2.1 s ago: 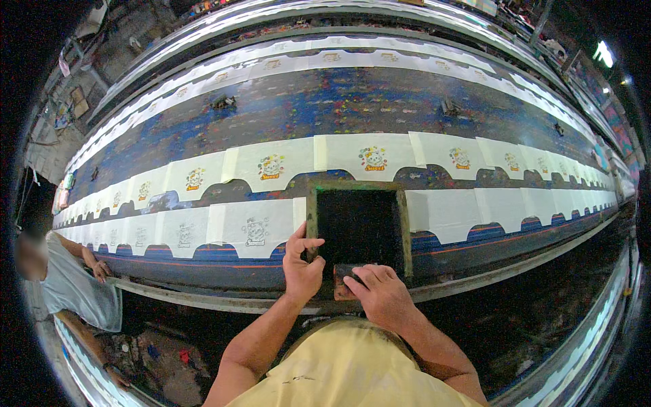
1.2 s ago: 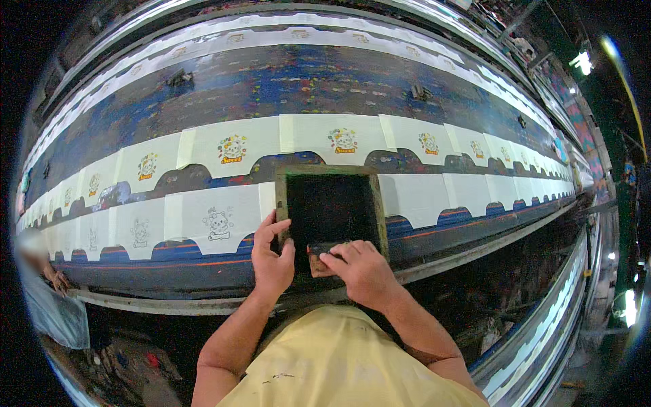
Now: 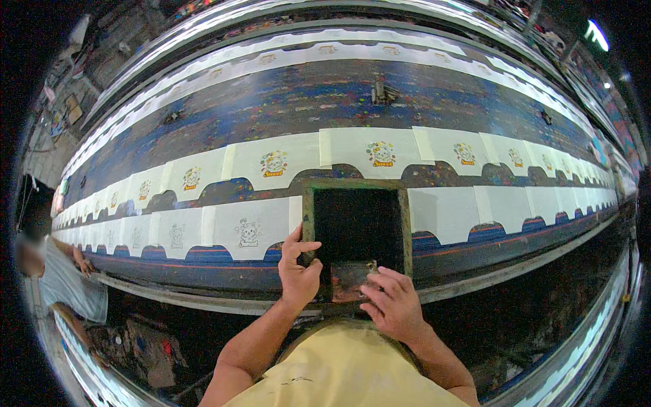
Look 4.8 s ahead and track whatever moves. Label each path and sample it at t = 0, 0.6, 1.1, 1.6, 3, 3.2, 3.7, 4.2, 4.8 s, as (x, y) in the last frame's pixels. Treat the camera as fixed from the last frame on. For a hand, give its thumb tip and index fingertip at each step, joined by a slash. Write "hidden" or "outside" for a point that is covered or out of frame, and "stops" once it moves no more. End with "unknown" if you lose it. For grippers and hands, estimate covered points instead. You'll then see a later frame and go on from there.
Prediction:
square wooden printing screen: (357, 236) (357, 229) (357, 233) (357, 233) (451, 222) (451, 224) (452, 223) (460, 221) (514, 217)
ink-stained wooden squeegee: (354, 281) (358, 275) (357, 211) (351, 281) (461, 264) (459, 218) (454, 253) (460, 269) (513, 253)
left hand: (314, 262)/(316, 246) (315, 259)/(316, 243) (315, 253)/(312, 233) (316, 260)/(316, 239) (415, 250)/(419, 232) (416, 245)/(416, 228) (416, 246)/(418, 228) (419, 252)/(428, 234) (484, 239)/(491, 225)
right hand: (366, 304)/(364, 287) (371, 282)/(354, 270) (370, 221)/(352, 206) (358, 300)/(346, 282) (469, 269)/(458, 257) (469, 224)/(456, 217) (466, 263)/(453, 249) (483, 270)/(490, 253) (526, 261)/(532, 247)

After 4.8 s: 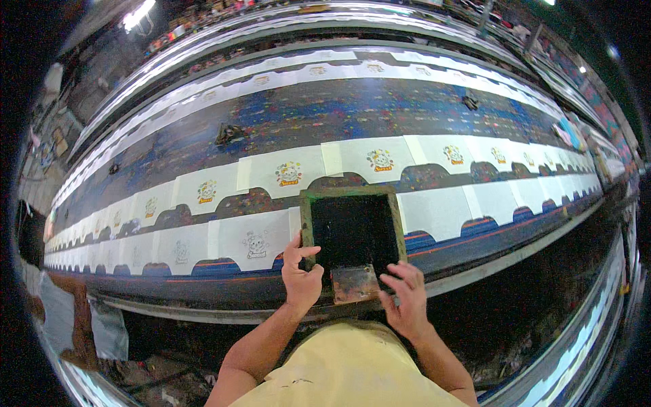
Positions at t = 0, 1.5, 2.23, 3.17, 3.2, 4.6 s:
square wooden printing screen: (353, 238) (355, 239) (429, 223) (444, 224) (444, 224) (493, 209)
ink-stained wooden squeegee: (354, 284) (354, 282) (434, 267) (451, 221) (448, 214) (500, 246)
left hand: (314, 265)/(317, 250) (320, 264)/(316, 244) (395, 255)/(399, 238) (412, 244)/(412, 230) (412, 244)/(411, 230) (467, 237)/(472, 224)
right hand: (379, 293)/(382, 276) (366, 300)/(351, 284) (462, 265)/(467, 248) (464, 222)/(453, 216) (462, 214)/(451, 207) (518, 246)/(522, 232)

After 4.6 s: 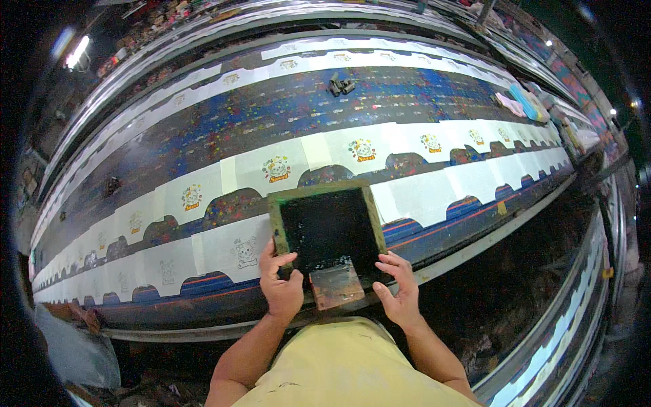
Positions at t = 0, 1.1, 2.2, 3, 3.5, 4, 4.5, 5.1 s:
square wooden printing screen: (328, 235) (346, 236) (369, 220) (428, 208) (430, 208) (427, 206) (435, 202) (482, 188)
ink-stained wooden squeegee: (337, 285) (340, 197) (380, 273) (440, 245) (424, 181) (439, 237) (446, 245) (490, 220)
left hand: (293, 272)/(292, 257) (313, 257)/(308, 240) (335, 262)/(337, 247) (402, 237)/(403, 222) (399, 231)/(394, 215) (400, 233)/(395, 217) (408, 239)/(410, 223) (464, 215)/(467, 202)
right hand: (372, 285)/(377, 265) (358, 199)/(344, 193) (415, 268)/(419, 249) (445, 257)/(440, 243) (437, 183)/(426, 177) (450, 245)/(438, 234) (472, 238)/(475, 220) (505, 224)/(506, 210)

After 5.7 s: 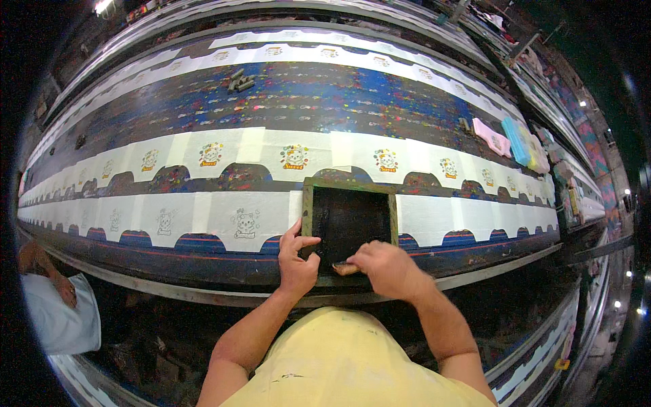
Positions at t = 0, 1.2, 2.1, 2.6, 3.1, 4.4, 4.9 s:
square wooden printing screen: (351, 230) (348, 230) (427, 229) (426, 229) (427, 231) (478, 226) (476, 228)
ink-stained wooden squeegee: (352, 268) (345, 274) (431, 267) (432, 263) (431, 210) (477, 260) (483, 256)
left hand: (310, 254)/(315, 240) (308, 253)/(309, 233) (396, 253)/(402, 239) (395, 249)/(398, 236) (393, 240)/(393, 220) (455, 245)/(460, 234) (455, 244)/(459, 232)
right hand: (366, 269)/(353, 263) (351, 293)/(346, 276) (445, 280)/(452, 263) (443, 270)/(436, 259) (444, 217)/(434, 206) (491, 262)/(495, 252) (485, 265)/(483, 254)

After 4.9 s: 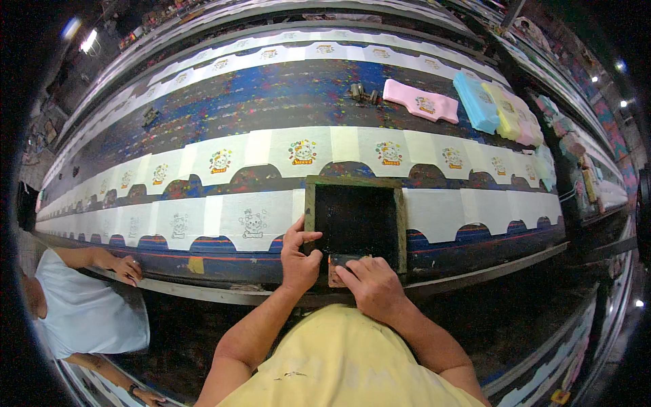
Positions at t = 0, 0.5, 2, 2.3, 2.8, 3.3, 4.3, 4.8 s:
square wooden printing screen: (356, 229) (357, 226) (353, 226) (381, 221) (436, 224) (438, 222) (437, 225) (480, 217)
ink-stained wooden squeegee: (349, 272) (342, 228) (353, 274) (384, 274) (442, 265) (445, 256) (437, 267) (477, 259)
left hand: (314, 250)/(318, 235) (316, 240)/(315, 221) (312, 254)/(316, 235) (337, 256)/(345, 240) (403, 249)/(408, 234) (405, 248)/(408, 233) (404, 249)/(409, 230) (448, 245)/(459, 231)
right hand: (353, 285)/(344, 269) (354, 231)/(340, 233) (371, 288)/(375, 267) (413, 281)/(422, 260) (452, 279)/(458, 262) (458, 257)/(450, 248) (444, 283)/(440, 267) (499, 262)/(502, 248)

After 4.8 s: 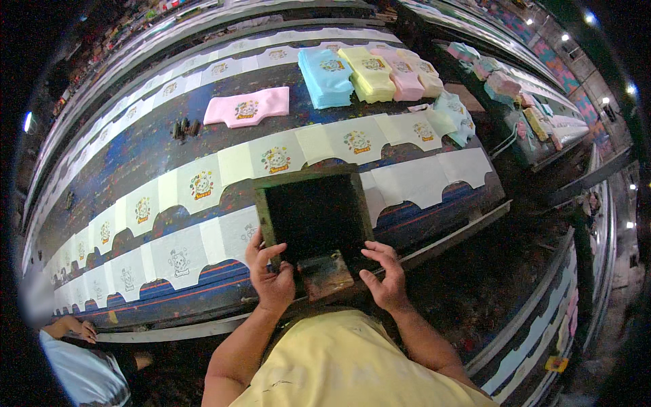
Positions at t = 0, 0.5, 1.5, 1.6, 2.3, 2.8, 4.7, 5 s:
square wooden printing screen: (314, 223) (353, 215) (354, 217) (353, 217) (357, 210) (421, 191) (425, 196) (424, 190)
ink-stained wooden squeegee: (324, 275) (365, 258) (347, 198) (352, 217) (369, 257) (430, 230) (438, 227) (436, 227)
left hand: (281, 265)/(283, 249) (323, 250)/(322, 234) (320, 242)/(316, 227) (321, 242)/(317, 226) (325, 249)/(327, 230) (395, 223)/(399, 207) (403, 224)/(404, 209) (398, 224)/(400, 205)
right hand: (360, 271)/(365, 251) (385, 271)/(384, 253) (361, 200)/(344, 193) (367, 220)/(348, 212) (399, 249)/(402, 230) (454, 227)/(456, 212) (449, 234)/(438, 225) (458, 228)/(460, 209)

